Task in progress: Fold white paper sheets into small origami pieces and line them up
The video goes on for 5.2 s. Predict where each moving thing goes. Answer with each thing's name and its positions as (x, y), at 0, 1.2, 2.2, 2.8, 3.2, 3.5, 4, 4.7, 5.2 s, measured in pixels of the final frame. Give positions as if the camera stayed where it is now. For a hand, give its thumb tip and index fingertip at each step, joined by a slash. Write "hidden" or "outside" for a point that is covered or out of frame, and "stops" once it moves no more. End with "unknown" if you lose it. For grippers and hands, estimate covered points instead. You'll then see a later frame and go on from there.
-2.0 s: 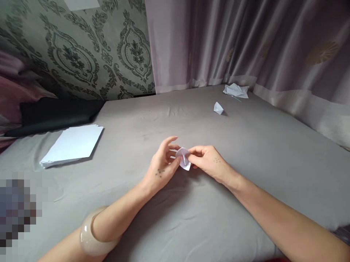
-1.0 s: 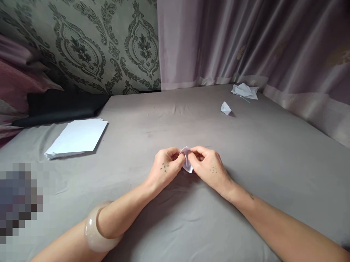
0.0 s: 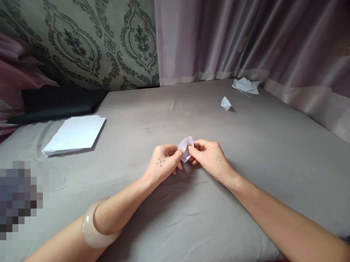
small white origami piece: (186, 148) (184, 147) (190, 150) (189, 151) (178, 145) (178, 147) (211, 109) (214, 102) (213, 103)
left hand: (184, 151)/(185, 159) (183, 155)/(181, 148) (187, 154)/(189, 148) (188, 150)/(187, 148) (175, 137)/(173, 141) (175, 133)/(173, 141) stops
right hand: (187, 148)/(185, 149) (185, 149)/(183, 146) (190, 150)/(186, 150) (190, 148)/(187, 154) (191, 147)/(188, 140) (187, 154)/(183, 155) (214, 116)/(210, 116) (220, 106)/(215, 102) (218, 106)/(213, 107)

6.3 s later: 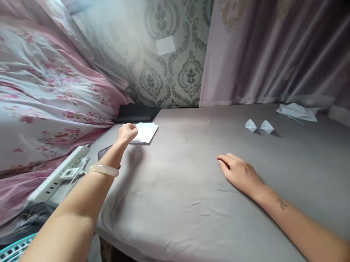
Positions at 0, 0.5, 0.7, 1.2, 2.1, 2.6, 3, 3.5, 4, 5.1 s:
white paper sheet: (144, 132) (144, 132) (144, 132) (144, 133) (146, 129) (209, 148) (214, 150) (216, 150) (217, 159) (214, 153)
left hand: (137, 131)/(137, 130) (152, 142)/(150, 133) (151, 141)/(148, 133) (151, 140)/(145, 137) (142, 132)/(144, 133) (208, 164)/(213, 164) (207, 163)/(212, 161) (197, 159)/(211, 156) (200, 170)/(210, 170) (208, 161)/(206, 157)
right hand: (221, 162)/(217, 161) (222, 161)/(217, 162) (223, 162)/(218, 163) (223, 162)/(219, 164) (221, 162)/(217, 161) (224, 162)/(218, 152) (228, 164)/(218, 164) (230, 165)/(218, 156) (235, 175)/(223, 176) (225, 159)/(232, 166)

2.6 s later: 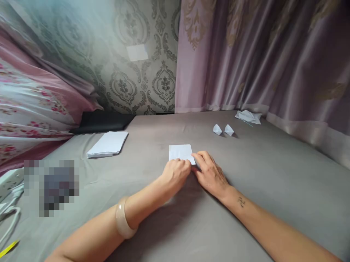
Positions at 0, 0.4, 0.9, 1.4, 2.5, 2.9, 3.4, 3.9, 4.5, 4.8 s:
white paper sheet: (181, 154) (185, 156) (187, 156) (188, 164) (186, 158) (186, 157) (193, 166) (195, 161) (185, 159) (185, 157)
left hand: (182, 170)/(186, 170) (180, 169)/(186, 167) (171, 166)/(185, 162) (173, 178)/(183, 176) (182, 167)/(180, 163) (183, 169)/(182, 170) (188, 162)/(188, 168) (186, 162)/(186, 161) (177, 166)/(184, 163) (177, 167)/(185, 164)
right hand: (196, 166)/(191, 157) (199, 168)/(191, 169) (201, 168)/(191, 161) (205, 177)/(195, 180) (197, 163)/(203, 169) (194, 167)/(195, 162) (199, 155)/(197, 156) (201, 154)/(201, 154) (196, 163)/(196, 151) (195, 172)/(188, 159)

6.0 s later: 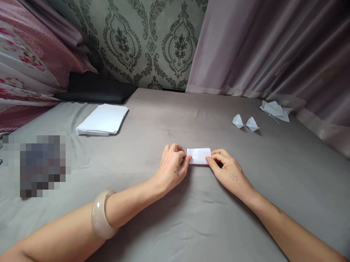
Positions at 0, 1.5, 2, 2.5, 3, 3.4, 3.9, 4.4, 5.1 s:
white paper sheet: (199, 156) (198, 157) (200, 157) (198, 157) (199, 158) (200, 156) (202, 152) (200, 151) (193, 149)
left hand: (190, 157)/(187, 165) (192, 156)/(185, 162) (189, 163)/(192, 167) (185, 180)/(193, 169) (183, 171)/(187, 174) (193, 163)/(188, 160) (190, 164)/(199, 157) (185, 169)/(197, 151) (190, 160)/(192, 161)
right hand: (207, 158)/(207, 164) (206, 157)/(212, 165) (209, 158)/(207, 159) (196, 178)/(192, 160) (204, 175)/(204, 165) (207, 167)/(212, 168) (213, 163)/(208, 153) (212, 162)/(205, 163) (205, 164)/(199, 153)

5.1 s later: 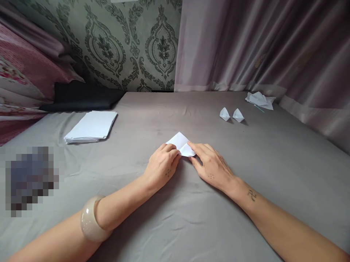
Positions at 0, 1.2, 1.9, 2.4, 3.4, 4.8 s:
left hand: (179, 155)/(182, 156) (177, 151)/(177, 154) (178, 150)/(176, 154) (176, 151)/(176, 151) (163, 150)/(176, 138) (182, 158)/(182, 162)
right hand: (194, 157)/(188, 148) (190, 147)/(194, 153) (190, 147)/(194, 154) (191, 149)/(189, 149) (175, 168)/(183, 154) (199, 164)/(187, 165)

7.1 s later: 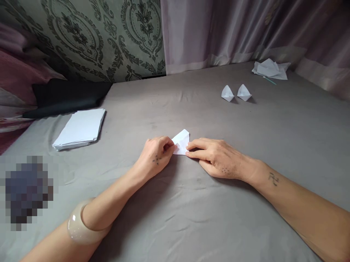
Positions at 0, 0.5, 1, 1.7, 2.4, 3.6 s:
left hand: (175, 146)/(173, 152) (175, 145)/(172, 152) (173, 145)/(172, 151) (209, 195)/(191, 160) (197, 178)/(178, 156) (176, 150)/(171, 144)
right hand: (202, 156)/(187, 160) (201, 156)/(188, 161) (199, 157)/(183, 160) (198, 156)/(179, 155) (200, 157)/(180, 154) (182, 149)/(180, 141)

